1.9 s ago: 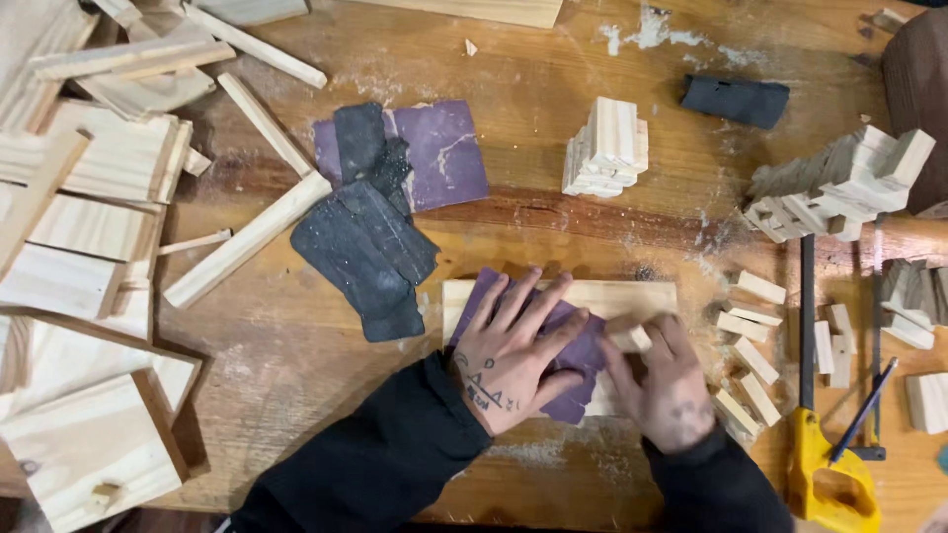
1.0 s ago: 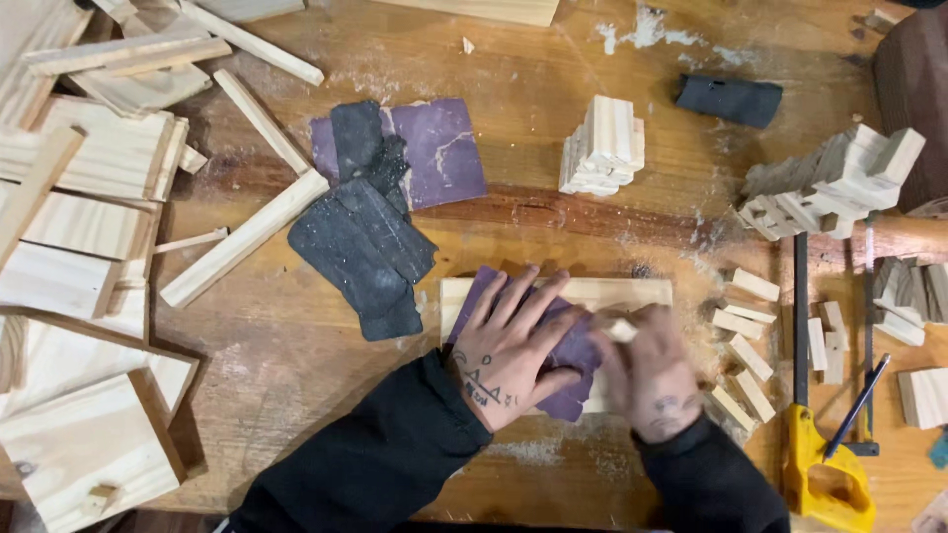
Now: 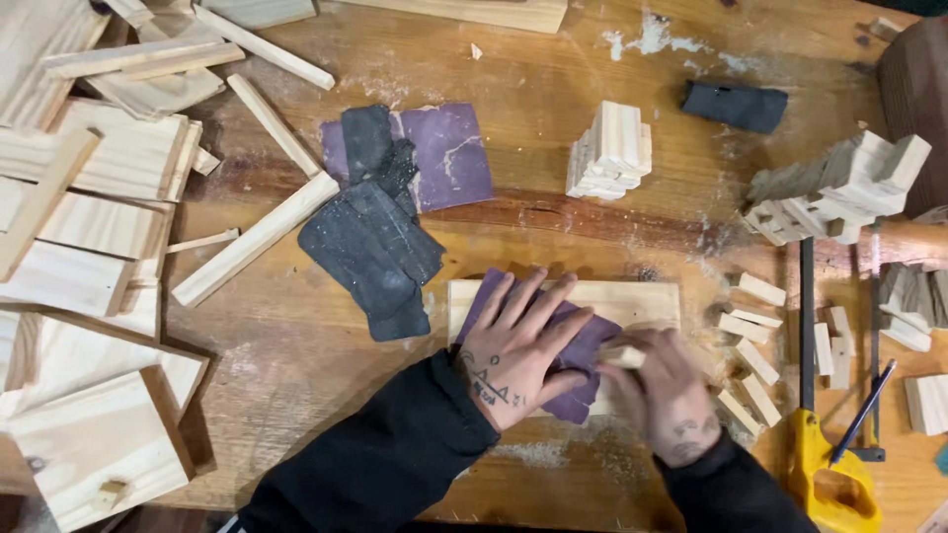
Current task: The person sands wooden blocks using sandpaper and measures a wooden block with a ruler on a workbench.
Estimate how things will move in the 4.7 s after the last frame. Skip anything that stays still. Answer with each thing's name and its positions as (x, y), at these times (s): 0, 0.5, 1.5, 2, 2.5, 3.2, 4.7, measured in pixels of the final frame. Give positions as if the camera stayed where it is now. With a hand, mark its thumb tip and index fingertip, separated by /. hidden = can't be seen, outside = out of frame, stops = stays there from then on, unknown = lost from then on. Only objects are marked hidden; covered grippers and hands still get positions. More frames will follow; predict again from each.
small pale wooden block: (624, 357) (597, 360) (622, 345) (621, 349) (611, 370) (603, 355) (628, 365)
right hand: (593, 367)/(609, 349) (577, 364)/(588, 345) (588, 358)/(597, 340) (589, 370)/(589, 359) (583, 376)/(575, 351) (595, 351)/(590, 330) (596, 377)/(597, 354)

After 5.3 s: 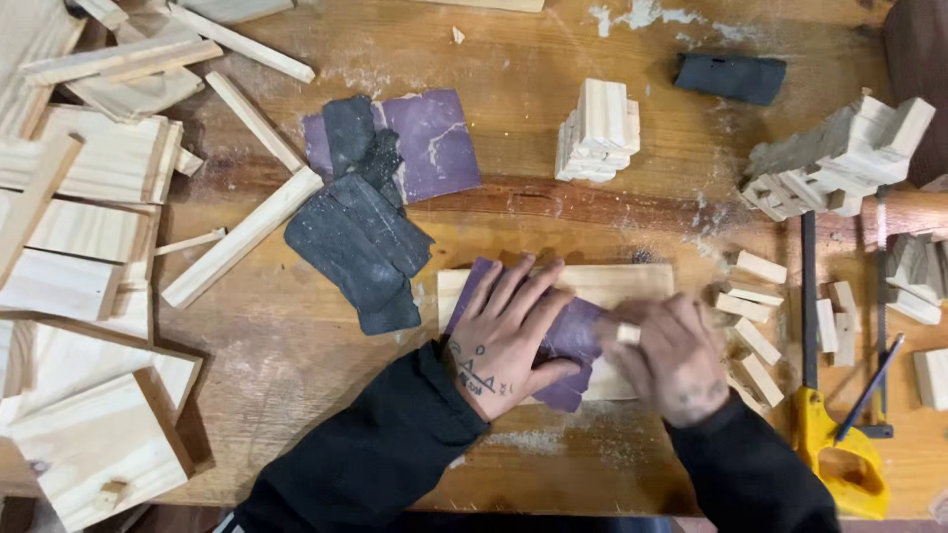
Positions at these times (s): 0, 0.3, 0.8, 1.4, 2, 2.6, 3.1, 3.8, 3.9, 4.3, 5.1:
small pale wooden block: (624, 333) (622, 326) (601, 351) (605, 346) (602, 336) (601, 326) (596, 341) (605, 313) (576, 350) (602, 337) (591, 348)
right hand: (588, 342)/(601, 321) (594, 338)/(602, 319) (571, 359)/(573, 338) (580, 354)/(576, 332) (563, 348)/(571, 325) (573, 342)/(581, 317) (571, 346)/(574, 321) (584, 328)/(593, 306) (571, 340)/(577, 317) (570, 347)/(577, 325) (579, 342)/(588, 320)

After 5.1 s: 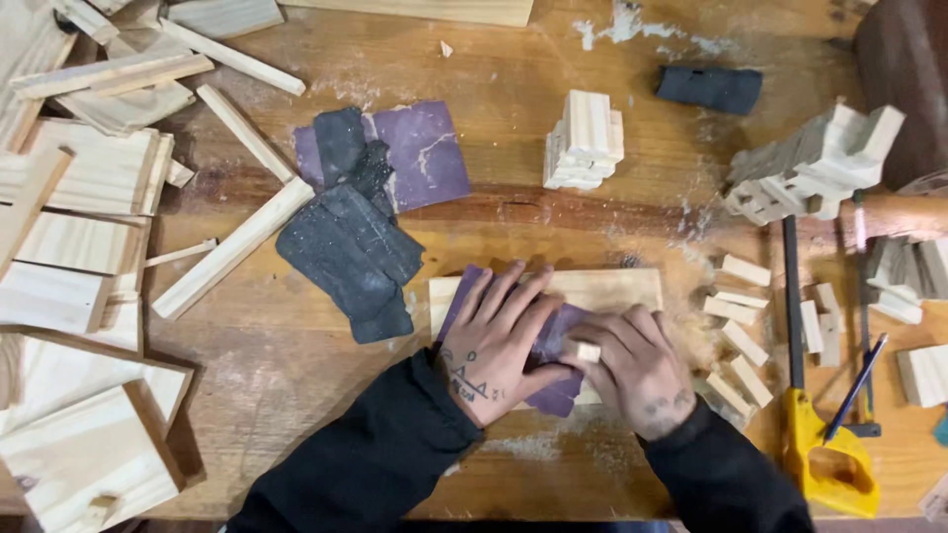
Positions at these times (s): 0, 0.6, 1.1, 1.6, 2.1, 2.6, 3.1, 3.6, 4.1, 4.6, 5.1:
small pale wooden block: (584, 351) (604, 354) (598, 362) (588, 351) (592, 324) (604, 343) (590, 334) (574, 325) (583, 307) (592, 302) (595, 312)
right hand: (571, 346)/(580, 323) (578, 357)/(581, 339) (575, 359)/(578, 339) (576, 345)/(581, 322) (565, 344)/(574, 322) (569, 349)/(576, 331) (560, 342)/(575, 322) (556, 326)/(581, 322) (557, 324)/(590, 311) (561, 326)/(595, 324) (557, 333)/(583, 316)

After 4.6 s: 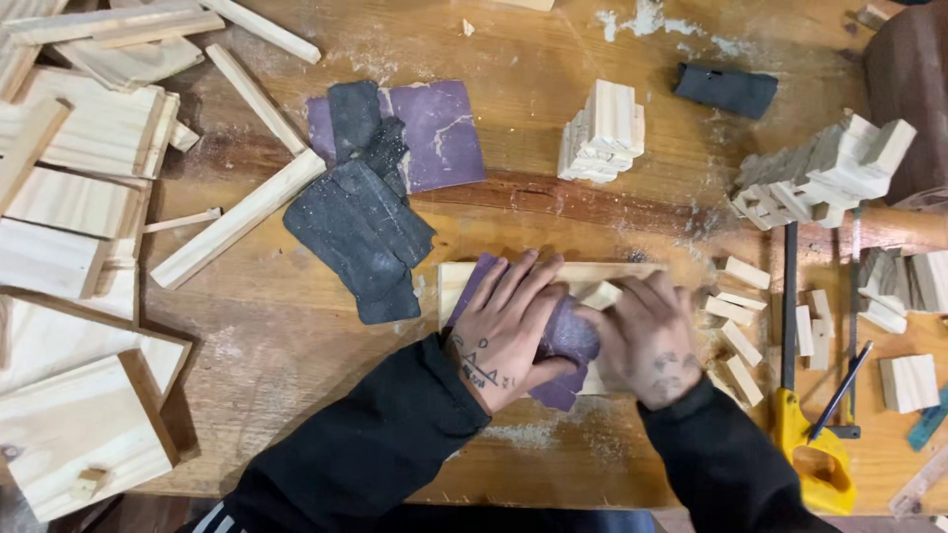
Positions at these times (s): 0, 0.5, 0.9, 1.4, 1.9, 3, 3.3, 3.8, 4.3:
small pale wooden block: (600, 298) (602, 308) (581, 320) (600, 343) (608, 339) (603, 314) (603, 320) (581, 337) (587, 321)
right hand: (569, 320)/(602, 319) (564, 327)/(589, 311) (566, 323)/(583, 314) (574, 350)/(580, 326) (584, 337)/(586, 313) (575, 330)/(581, 318) (568, 342)/(578, 332) (557, 345)/(568, 324) (571, 326)/(579, 309)

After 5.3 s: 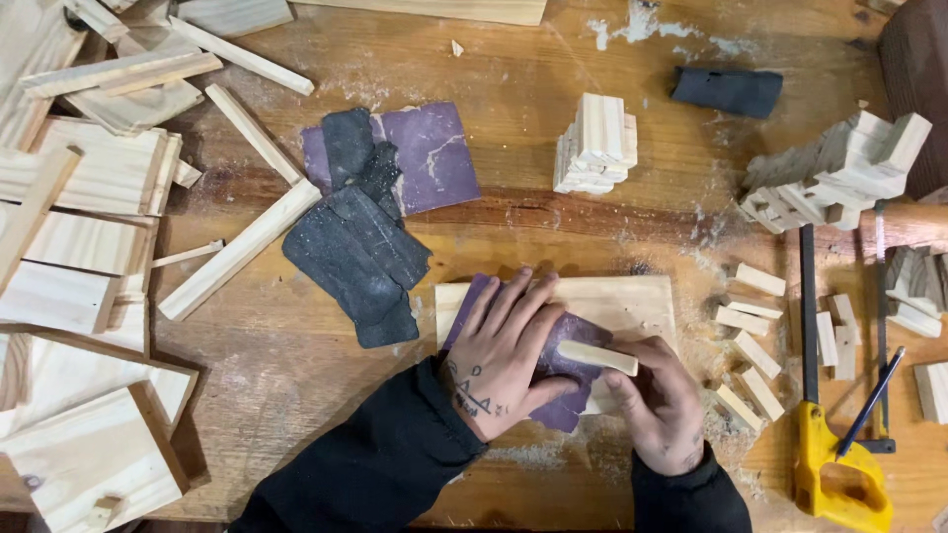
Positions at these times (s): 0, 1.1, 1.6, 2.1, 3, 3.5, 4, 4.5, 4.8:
small pale wooden block: (597, 357) (593, 350) (587, 345) (588, 348) (592, 356) (586, 344) (610, 323) (609, 341) (608, 357)
right hand: (613, 377)/(614, 352) (574, 344)/(580, 328) (580, 332)/(585, 322) (571, 331)/(579, 320) (564, 352)/(575, 337) (576, 330)/(583, 315) (579, 331)/(592, 315) (566, 350)/(578, 331) (588, 366)/(581, 344)

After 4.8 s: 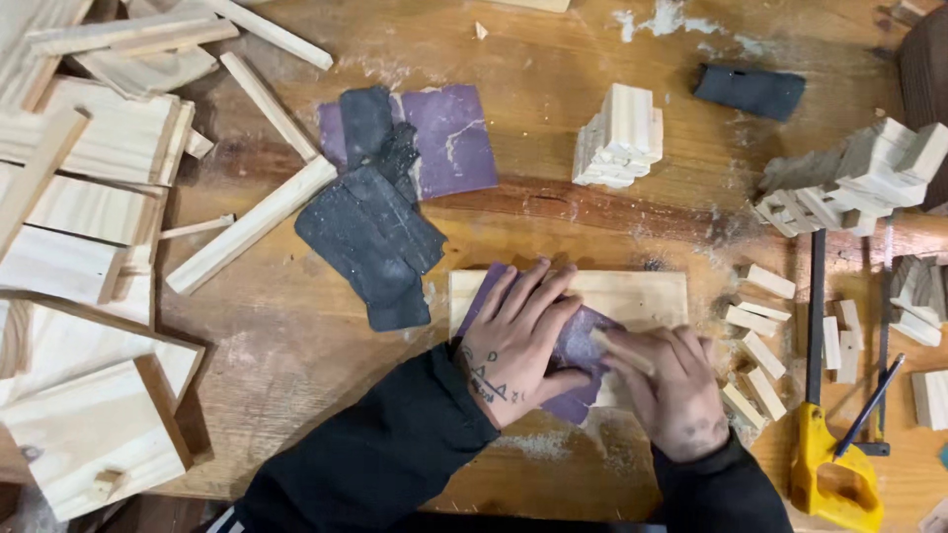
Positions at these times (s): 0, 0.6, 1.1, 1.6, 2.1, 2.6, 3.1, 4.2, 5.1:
small pale wooden block: (621, 351) (610, 328) (603, 352) (599, 356) (619, 340) (595, 359) (589, 353) (598, 334) (602, 330)
right hand: (599, 359)/(594, 337) (600, 340)/(591, 319) (595, 366)/(590, 349) (579, 362)/(585, 348) (584, 329)/(596, 324) (575, 351)/(578, 336) (589, 354)/(593, 322) (601, 344)/(588, 319) (641, 334)/(606, 312)

